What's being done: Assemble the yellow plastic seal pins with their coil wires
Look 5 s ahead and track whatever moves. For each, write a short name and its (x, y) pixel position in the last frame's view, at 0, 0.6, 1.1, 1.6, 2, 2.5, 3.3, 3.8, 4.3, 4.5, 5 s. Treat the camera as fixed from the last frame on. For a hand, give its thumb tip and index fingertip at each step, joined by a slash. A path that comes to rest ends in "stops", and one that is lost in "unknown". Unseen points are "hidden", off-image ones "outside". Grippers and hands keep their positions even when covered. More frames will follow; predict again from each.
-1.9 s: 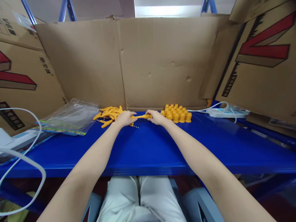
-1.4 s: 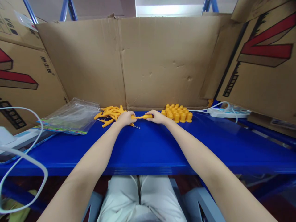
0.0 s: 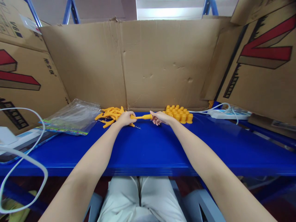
right hand: (149, 111)/(151, 119) (147, 115)/(147, 117) (147, 112)/(147, 119) (149, 117)/(148, 115) (149, 114)/(148, 117) (148, 116)/(147, 116) (148, 115)/(147, 115) (147, 116)/(147, 114) (147, 116)/(148, 116) (147, 115)/(148, 115) (146, 113)/(149, 118)

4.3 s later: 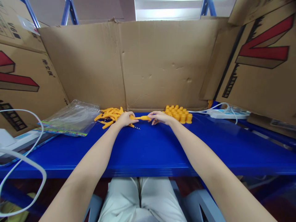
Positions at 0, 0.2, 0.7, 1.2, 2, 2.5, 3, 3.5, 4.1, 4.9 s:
yellow T-handle pin with coil wire: (135, 118) (135, 118) (135, 117) (135, 118) (134, 118) (134, 118) (135, 115) (142, 115) (153, 113) (158, 111)
left hand: (138, 121)/(134, 119) (138, 121)/(134, 118) (138, 120)/(134, 117) (137, 121)/(133, 118) (137, 121)/(133, 118) (137, 121)/(133, 118) (137, 119)/(134, 113) (134, 118)/(134, 111) (134, 118)/(134, 112) (129, 119)/(130, 119)
right hand: (147, 116)/(147, 116) (146, 116)/(147, 116) (146, 113)/(148, 118) (145, 122)/(149, 117) (145, 123)/(147, 117) (145, 123)/(147, 118) (145, 116)/(146, 113) (146, 120)/(141, 119) (154, 118)/(150, 119) (160, 117)/(156, 114)

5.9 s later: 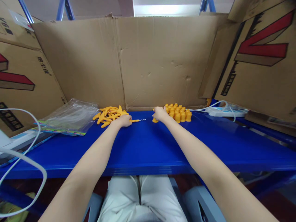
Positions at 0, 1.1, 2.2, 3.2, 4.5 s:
yellow plastic sleeve cap: (155, 119) (151, 116) (146, 117) stops
right hand: (154, 115)/(154, 113) (153, 117)/(151, 116) (147, 121)/(145, 113) (145, 114)/(148, 118) (147, 115)/(146, 116)

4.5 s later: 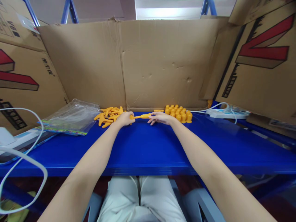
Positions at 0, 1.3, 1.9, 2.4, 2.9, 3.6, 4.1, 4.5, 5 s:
right hand: (148, 116)/(147, 117) (146, 114)/(147, 119) (147, 113)/(146, 119) (149, 123)/(145, 115) (148, 121)/(145, 115) (148, 120)/(145, 118) (148, 119)/(145, 116) (147, 115)/(146, 119) (148, 113)/(145, 116)

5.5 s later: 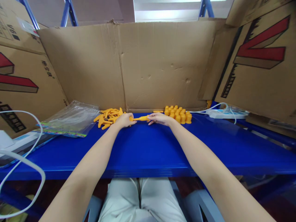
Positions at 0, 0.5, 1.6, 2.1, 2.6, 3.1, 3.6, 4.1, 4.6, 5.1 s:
yellow T-handle pin with coil wire: (135, 119) (135, 118) (156, 110) stops
yellow plastic sleeve cap: (144, 118) (145, 115) (155, 116) (157, 115) (157, 115) (157, 115) (157, 115) (157, 115) hidden hidden
yellow T-handle pin with coil wire: hidden hidden hidden hidden hidden hidden hidden (104, 114) (134, 115) (136, 118)
yellow plastic sleeve cap: (172, 116) (172, 116) (172, 116) (171, 121) (149, 120) (147, 118) (145, 121) (145, 121) (146, 119) (149, 118)
yellow T-handle pin with coil wire: hidden hidden (121, 113) (124, 116) (127, 117) (131, 119) (131, 121) (133, 124) stops
yellow T-handle pin with coil wire: hidden hidden hidden (115, 126) (111, 128) (108, 130) (104, 132) stops
left hand: (135, 122)/(133, 120) (137, 122)/(135, 115) (134, 120)/(134, 116) (123, 123)/(122, 120) unknown
right hand: (147, 117)/(145, 119) (148, 114)/(146, 112) (158, 117)/(153, 112) (165, 117)/(165, 113) (149, 126)/(148, 121) (148, 122)/(147, 118) (147, 123)/(146, 121) (147, 123)/(145, 121) (148, 122)/(147, 119) (152, 120)/(150, 117)

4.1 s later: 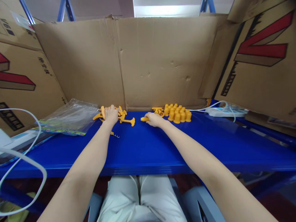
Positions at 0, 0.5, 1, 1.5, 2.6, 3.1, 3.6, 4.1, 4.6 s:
yellow T-handle pin with coil wire: (103, 112) (133, 113) (135, 117) (135, 114) (134, 116) stops
left hand: (116, 113)/(119, 109) (128, 114)/(136, 110) (131, 117)/(135, 117) (132, 116)/(136, 108) (131, 119)/(131, 116) stops
right hand: (147, 121)/(145, 119) (148, 120)/(146, 117) (151, 118)/(150, 116) (146, 119)/(144, 115) (146, 112)/(148, 119) (145, 116)/(146, 114) (147, 110)/(148, 120) (145, 117)/(147, 120) (145, 118)/(146, 116)

